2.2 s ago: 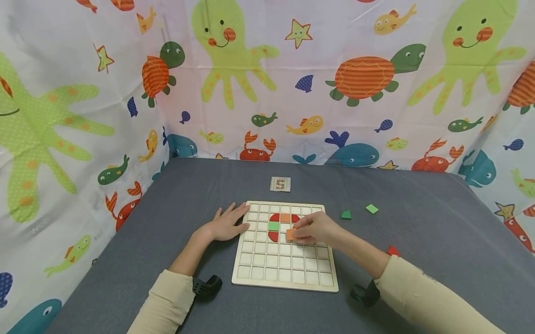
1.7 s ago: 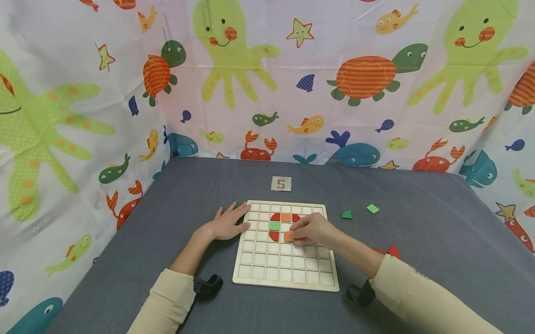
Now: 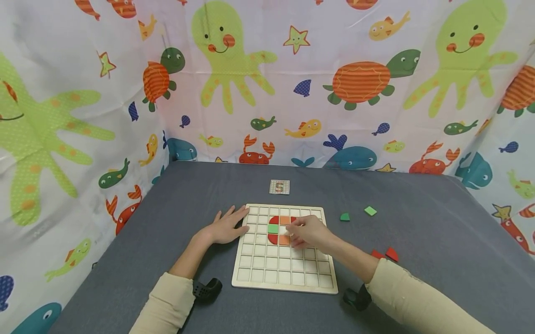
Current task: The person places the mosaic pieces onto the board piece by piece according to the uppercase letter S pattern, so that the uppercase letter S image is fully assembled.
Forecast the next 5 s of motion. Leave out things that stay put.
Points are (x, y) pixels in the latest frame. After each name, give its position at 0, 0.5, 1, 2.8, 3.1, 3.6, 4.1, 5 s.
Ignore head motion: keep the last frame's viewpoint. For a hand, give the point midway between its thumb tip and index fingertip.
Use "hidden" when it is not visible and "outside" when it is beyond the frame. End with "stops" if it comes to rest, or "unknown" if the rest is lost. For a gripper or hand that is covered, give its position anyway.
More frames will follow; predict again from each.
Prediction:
right hand: (289, 229) (301, 214) (309, 208) (337, 192) (338, 194) (341, 198) (343, 211) (343, 221)

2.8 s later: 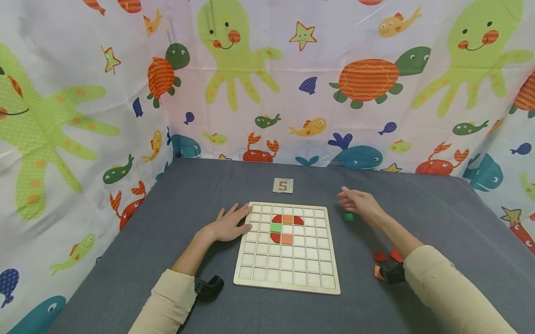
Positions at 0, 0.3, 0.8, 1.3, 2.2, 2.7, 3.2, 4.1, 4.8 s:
dark green quarter-circle tile: (349, 217) (349, 217) (349, 217) (350, 221) (349, 223) (351, 223) (351, 218) (345, 222) (333, 225)
right hand: (342, 192) (342, 194) (346, 198) (347, 212) (347, 221) (348, 221) (350, 217) (346, 220) (331, 222)

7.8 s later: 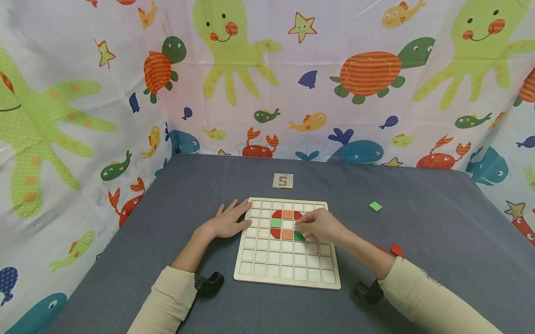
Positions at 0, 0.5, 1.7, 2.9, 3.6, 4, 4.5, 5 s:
right hand: (298, 227) (310, 213) (355, 186) (391, 180) (375, 196) (372, 200) stops

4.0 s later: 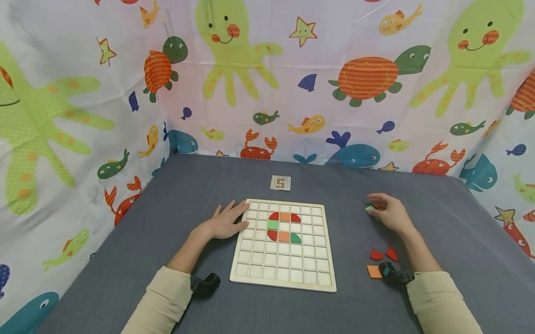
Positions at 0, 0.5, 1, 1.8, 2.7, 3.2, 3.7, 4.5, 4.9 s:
light green square tile: (369, 209) (371, 209) (371, 210) (374, 202) (376, 191) (371, 194) (355, 199) (331, 214) (321, 221)
right hand: (369, 203) (369, 204) (368, 206) (373, 199) (373, 189) (370, 192) (355, 197) (331, 211) (321, 219)

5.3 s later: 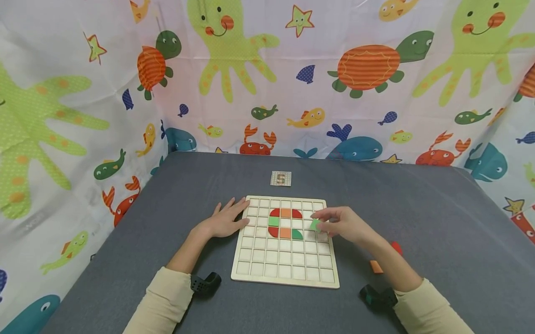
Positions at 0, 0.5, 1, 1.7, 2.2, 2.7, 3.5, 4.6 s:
light green square tile: (315, 225) (307, 236) (302, 242) (298, 245) stops
right hand: (316, 221) (306, 232) (301, 239) (296, 242) (296, 243) (297, 243) (310, 221) (354, 209)

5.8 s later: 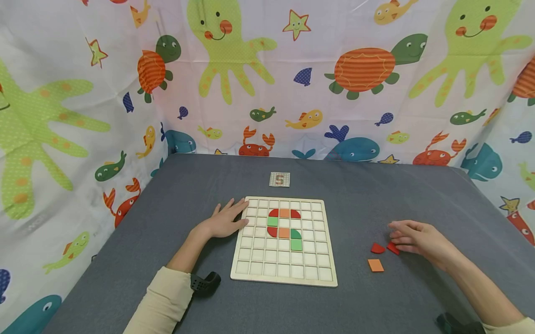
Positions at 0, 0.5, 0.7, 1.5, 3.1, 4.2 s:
red quarter-circle tile: (393, 248) (393, 246) (391, 244) (390, 244) (363, 234) (324, 245)
right hand: (391, 224) (390, 230) (387, 238) (384, 242) (358, 235) (323, 241)

